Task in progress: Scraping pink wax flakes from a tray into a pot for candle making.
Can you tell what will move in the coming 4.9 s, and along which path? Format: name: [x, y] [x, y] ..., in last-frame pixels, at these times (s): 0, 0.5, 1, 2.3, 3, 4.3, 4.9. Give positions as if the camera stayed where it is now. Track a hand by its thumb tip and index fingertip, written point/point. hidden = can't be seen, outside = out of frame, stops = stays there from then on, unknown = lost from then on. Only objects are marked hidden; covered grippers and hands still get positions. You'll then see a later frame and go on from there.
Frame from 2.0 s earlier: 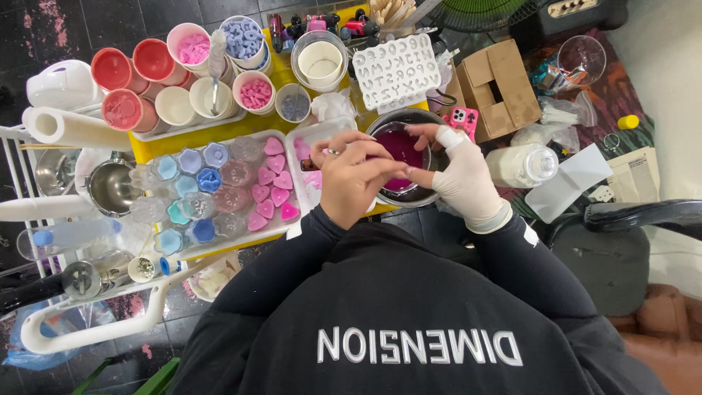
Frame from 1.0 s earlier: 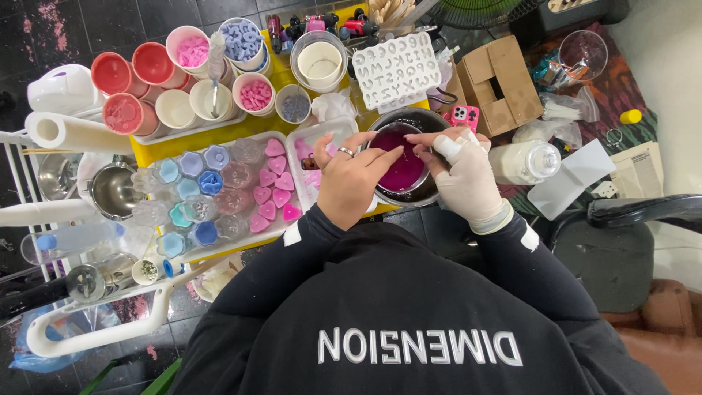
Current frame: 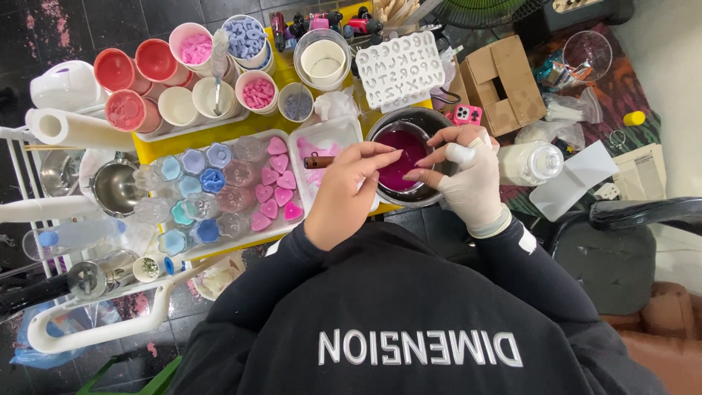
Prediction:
left hand: [376, 175]/[400, 154] [370, 193]/[391, 147] [369, 192]/[381, 147] [364, 200]/[385, 151] [342, 213]/[346, 135] [359, 171]/[343, 168] [361, 173]/[351, 165]
right hand: [411, 180]/[424, 164] [420, 151]/[424, 147] [411, 146]/[416, 146] [402, 189]/[400, 176] [398, 196]/[402, 187] [429, 212]/[430, 149] [453, 195]/[423, 159]

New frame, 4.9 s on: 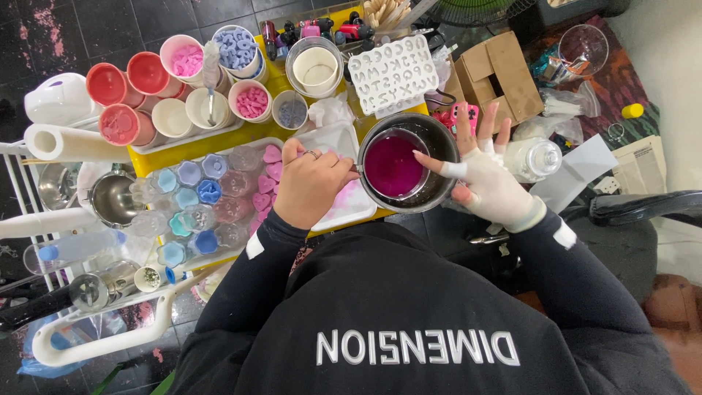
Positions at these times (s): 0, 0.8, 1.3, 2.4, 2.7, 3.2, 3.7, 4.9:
left hand: [356, 175]/[346, 168] [358, 177]/[350, 167] [359, 176]/[350, 167] [359, 176]/[352, 163] [358, 176]/[351, 164] [357, 175]/[350, 163] [357, 176]/[351, 164] [350, 183]/[341, 152]
right hand: [448, 195]/[418, 159] [458, 206]/[433, 158] [424, 226]/[431, 148] [419, 184]/[459, 72] [424, 182]/[455, 67] [434, 171]/[441, 101] [426, 172]/[442, 171] [407, 161]/[413, 157]

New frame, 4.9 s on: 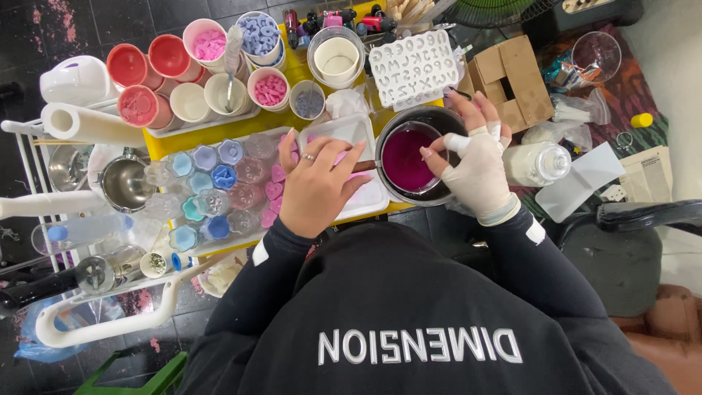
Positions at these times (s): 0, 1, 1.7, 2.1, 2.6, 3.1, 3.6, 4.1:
white tray with pink wax residue: [353, 170] [353, 170] [353, 170] [353, 170] [353, 170] [353, 170] [317, 196] [301, 213]
small steel pot with wooden handle: [411, 158] [412, 160] [383, 186] stops
left hand: [368, 177]/[361, 145] [345, 173]/[354, 156] [328, 213]/[328, 195] [350, 225]/[352, 216] [342, 220]/[346, 223] [319, 227]/[328, 225] [319, 230]/[318, 228] [299, 249]/[296, 245]
right hand: [424, 157]/[430, 154] [489, 148]/[478, 152] [424, 170]/[439, 161] [446, 156]/[448, 140] [433, 147]/[440, 155] [386, 69]/[398, 68] [323, 67]/[336, 61] [298, 38]/[311, 28]

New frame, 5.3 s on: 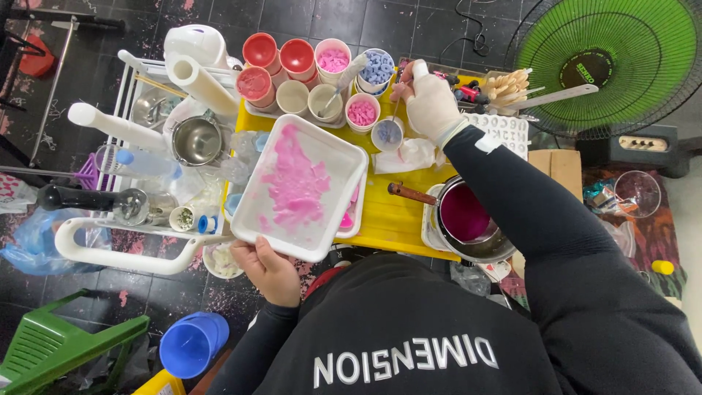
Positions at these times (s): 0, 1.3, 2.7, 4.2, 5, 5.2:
white tray with pink wax residue: [299, 188] [393, 124] [395, 134] [548, 151] [568, 165] [569, 164]
long thin metal stirring spoon: [396, 106] hidden hidden [514, 243] [514, 257] [538, 231]
left hand: [258, 239]/[256, 231] [344, 169]/[334, 167] [277, 195]/[274, 188] [331, 184]/[330, 176] [342, 186]/[342, 177] [347, 186]/[340, 176]
right hand: [399, 84]/[407, 81] [414, 121]/[412, 118] [557, 105]/[532, 113] [532, 261]/[535, 263] [541, 270]/[531, 267] [632, 259]/[596, 253]

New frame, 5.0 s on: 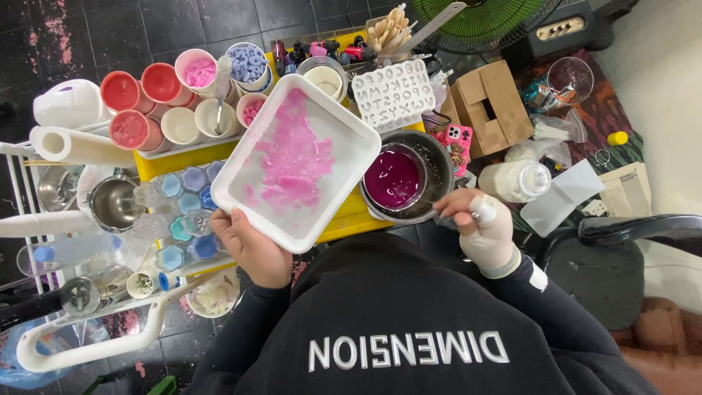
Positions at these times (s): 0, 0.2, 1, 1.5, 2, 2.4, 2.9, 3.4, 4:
white tray with pink wax residue: [296, 162] [296, 161] [298, 163] [296, 162] [296, 162] [299, 167] [302, 169] [300, 187] [286, 187]
long thin metal stirring spoon: [428, 212] [445, 175] [432, 173] [433, 171] [449, 159] [450, 165] [455, 165] [463, 158] [446, 167]
left hand: [236, 212]/[235, 203] [241, 210]/[231, 202] [246, 208]/[228, 200] [251, 207]/[224, 198] [248, 207]/[223, 197] [252, 206]/[229, 185] [253, 211]/[242, 186] [245, 213]/[264, 188] [233, 216]/[246, 184]
right hand: [452, 216]/[449, 214] [533, 170]/[502, 176] [469, 162]/[458, 175] [470, 157]/[459, 171] [518, 138]/[500, 141] [521, 143]/[496, 154] [501, 151]/[486, 152] [513, 142]/[498, 146] [486, 148]/[472, 159]

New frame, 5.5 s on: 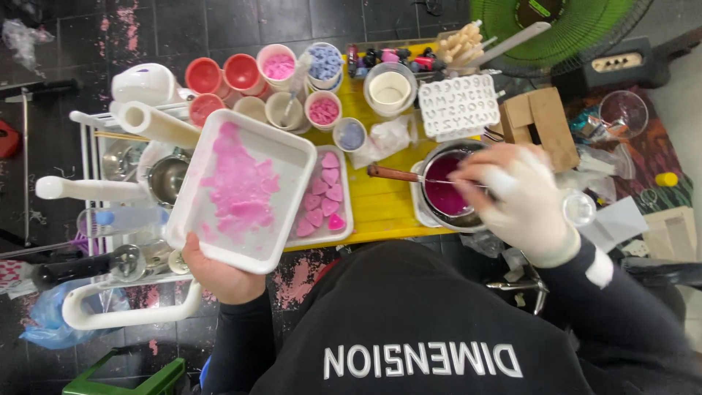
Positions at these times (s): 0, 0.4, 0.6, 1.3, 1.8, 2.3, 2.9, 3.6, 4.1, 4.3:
white tray with pink wax residue: [241, 191] [227, 208] [218, 220] [250, 196] [337, 162] [364, 161] [369, 162] [372, 151] [374, 149] [374, 144]
long thin metal stirring spoon: [455, 183] [465, 180] [471, 179] [489, 174] stops
palette knife with plastic-wrapped handle: [295, 88] [295, 88] [291, 88] [352, 55] [409, 170] [444, 160] [435, 161] [411, 184] [397, 202] [432, 169]
left hand: [191, 233]/[204, 191] [174, 247]/[187, 215] [167, 254]/[187, 224] [197, 222]/[220, 197] [275, 194]/[295, 163] [305, 189]/[326, 161] [307, 196]/[327, 166] [317, 181]/[339, 155] [316, 179]/[339, 153] [312, 178]/[334, 150]
right hand: [457, 183]/[463, 177] [317, 97]/[301, 82] [307, 81]/[292, 65] [353, 55]/[344, 44] [433, 190]/[429, 162] [457, 190]/[457, 163] [445, 185]/[442, 165] [425, 206]/[417, 183] [418, 217]/[406, 196] [437, 191]/[430, 169]

